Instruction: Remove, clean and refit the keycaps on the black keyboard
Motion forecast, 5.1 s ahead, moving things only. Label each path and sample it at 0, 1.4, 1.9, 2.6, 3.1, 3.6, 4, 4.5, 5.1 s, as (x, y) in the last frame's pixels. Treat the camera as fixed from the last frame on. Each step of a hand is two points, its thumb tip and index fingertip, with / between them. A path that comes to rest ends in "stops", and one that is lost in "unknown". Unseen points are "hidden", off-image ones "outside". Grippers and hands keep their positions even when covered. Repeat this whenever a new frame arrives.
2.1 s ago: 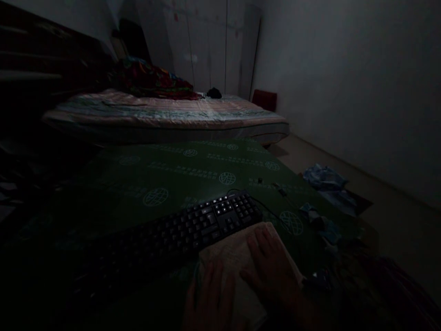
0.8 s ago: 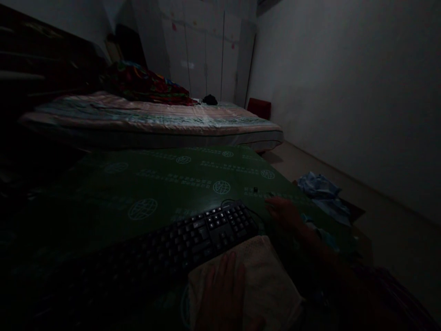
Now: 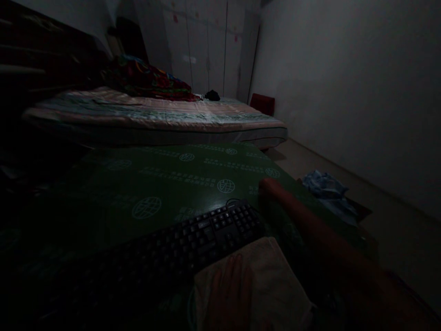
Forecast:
small black keycap: hidden outside outside hidden hidden (281, 307) (282, 292) (274, 285) (268, 308)
left hand: (259, 320)/(252, 272) (254, 328)/(250, 320) outside/(245, 326) unknown
right hand: (260, 192)/(262, 194) outside/(243, 322) outside outside outside (291, 306)/(276, 300) (291, 287)/(278, 289) (281, 292)/(273, 276) (270, 318)/(267, 299)

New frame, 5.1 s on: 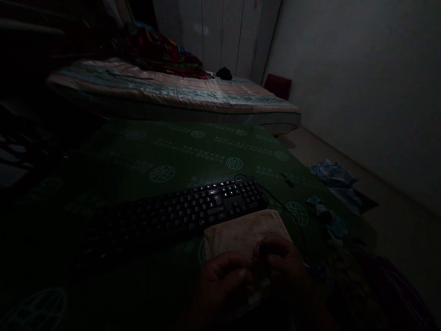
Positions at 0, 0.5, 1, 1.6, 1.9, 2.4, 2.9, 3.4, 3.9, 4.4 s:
small black keycap: (263, 251) (255, 273) (251, 277) (249, 277) (249, 278) (248, 278) (248, 275) stops
left hand: (249, 272)/(247, 269) (252, 274)/(251, 274) (247, 282)/(247, 276) (246, 283)/(248, 275) (247, 283)/(247, 278) (244, 281)/(246, 276) (245, 279)/(246, 275) (246, 277)/(248, 271) stops
right hand: (264, 261)/(262, 250) (254, 281)/(250, 280) (253, 290)/(247, 283) (250, 292)/(243, 283) (251, 295)/(244, 293) (249, 291)/(242, 291) (249, 289)/(239, 287) (250, 285)/(236, 279) (251, 284)/(238, 279) (251, 283)/(236, 275)

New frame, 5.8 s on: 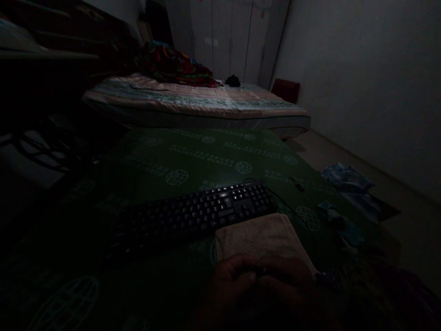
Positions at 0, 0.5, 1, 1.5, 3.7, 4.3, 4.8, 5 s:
small black keycap: (260, 272) (259, 272) (260, 273) (261, 275) (267, 261) (275, 225) (270, 205) (269, 204)
left hand: (257, 277)/(259, 270) (256, 275)/(258, 270) (257, 278)/(259, 272) (258, 279)/(259, 275) outside (261, 287)/(262, 297) (264, 290)/(265, 299) (263, 291)/(264, 302)
right hand: (262, 283)/(247, 271) (261, 280)/(248, 275) (260, 283)/(248, 280) (261, 287)/(251, 279) (267, 267)/(261, 259) (274, 230)/(268, 226) (273, 210)/(268, 208) (272, 210)/(267, 209)

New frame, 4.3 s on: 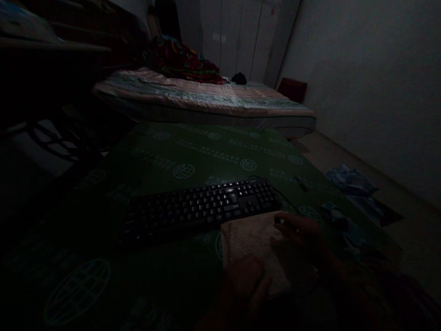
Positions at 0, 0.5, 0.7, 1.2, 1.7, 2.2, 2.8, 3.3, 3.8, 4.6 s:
small black keycap: (278, 221) (274, 202) stops
left hand: (264, 279)/(265, 287) (267, 281)/(267, 290) (266, 282)/(267, 292) (266, 283)/(267, 291) (270, 288)/(269, 265) (264, 280)/(265, 289) (264, 281)/(265, 291) (265, 284)/(267, 293) stops
right hand: (278, 226)/(272, 221) (277, 207)/(271, 205) (276, 207)/(271, 206) (275, 206)/(271, 204) (275, 207)/(271, 205) (276, 207)/(271, 204) (277, 208)/(270, 202) (275, 207)/(269, 203) (277, 207)/(271, 198) (277, 203)/(277, 209)

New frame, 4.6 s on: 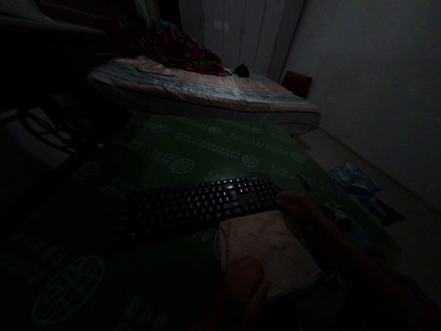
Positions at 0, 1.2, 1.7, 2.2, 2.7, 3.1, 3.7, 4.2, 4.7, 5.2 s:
small black keycap: (276, 200) (265, 260) (258, 258) (256, 256) (253, 258) (266, 235) (280, 209) (275, 200) stops
left hand: (266, 286)/(267, 296) (258, 269)/(266, 270) (255, 267)/(263, 264) (255, 264)/(261, 260) (252, 264)/(257, 259) (251, 264)/(256, 260) (254, 265)/(256, 256) (255, 268)/(258, 263) (254, 269)/(257, 263) (271, 224)/(275, 217)
right hand: (278, 202)/(278, 207) (269, 262)/(271, 269) (268, 262)/(256, 264) (256, 262)/(256, 258) (250, 270)/(251, 258) (253, 270)/(248, 257) (283, 212)/(277, 211) (278, 205)/(274, 206) stops

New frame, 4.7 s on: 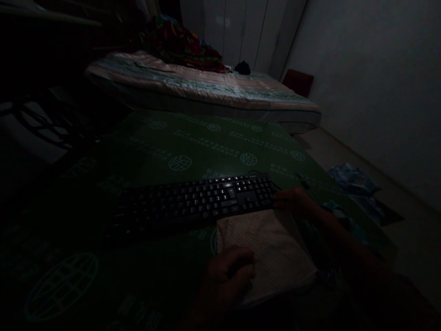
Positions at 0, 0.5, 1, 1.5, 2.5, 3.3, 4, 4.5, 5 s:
left hand: (251, 268)/(254, 262) (268, 223)/(273, 216) (270, 219)/(273, 203) (272, 219)/(274, 202) stops
right hand: (276, 204)/(271, 203) (275, 204)/(270, 204) (274, 205)/(270, 204) (274, 204)/(271, 205) (277, 204)/(272, 202) (266, 249)/(261, 247) (269, 243)/(262, 245) (269, 242)/(261, 242) (269, 242)/(261, 242)

